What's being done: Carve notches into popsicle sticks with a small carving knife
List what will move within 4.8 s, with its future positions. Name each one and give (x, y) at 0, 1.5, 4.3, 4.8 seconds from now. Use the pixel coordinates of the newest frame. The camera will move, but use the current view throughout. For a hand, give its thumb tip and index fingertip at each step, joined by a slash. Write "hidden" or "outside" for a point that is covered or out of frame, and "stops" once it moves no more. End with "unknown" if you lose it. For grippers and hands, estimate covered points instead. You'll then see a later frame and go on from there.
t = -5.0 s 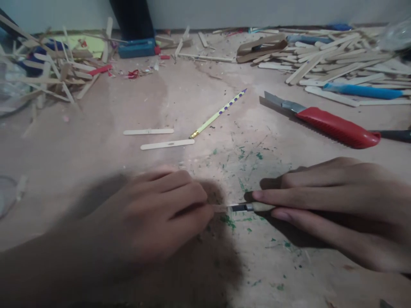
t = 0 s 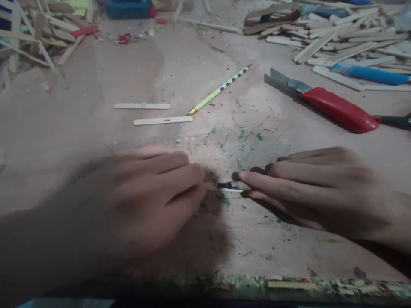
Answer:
small carving knife: (242, 186) (248, 174) hidden (231, 196)
wooden popsicle stick: (212, 187) (213, 189) (213, 196) (211, 198)
left hand: (201, 188)/(187, 208) (183, 181)/(184, 207) (178, 173)/(179, 208) (182, 182)/(185, 212)
right hand: (253, 189)/(237, 181) (253, 208)/(241, 179) unknown

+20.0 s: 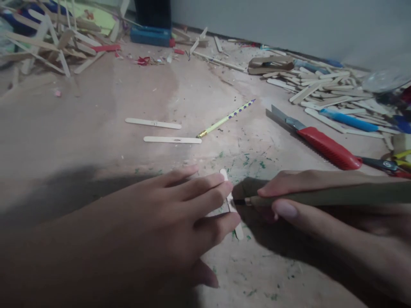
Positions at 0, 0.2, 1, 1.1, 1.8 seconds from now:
small carving knife: hidden (313, 184) (309, 170) (313, 170) (309, 185)
left hand: (223, 268)/(233, 213) (225, 262)/(234, 213) (223, 255)/(235, 216) (221, 250)/(233, 215) (221, 248)/(232, 219)

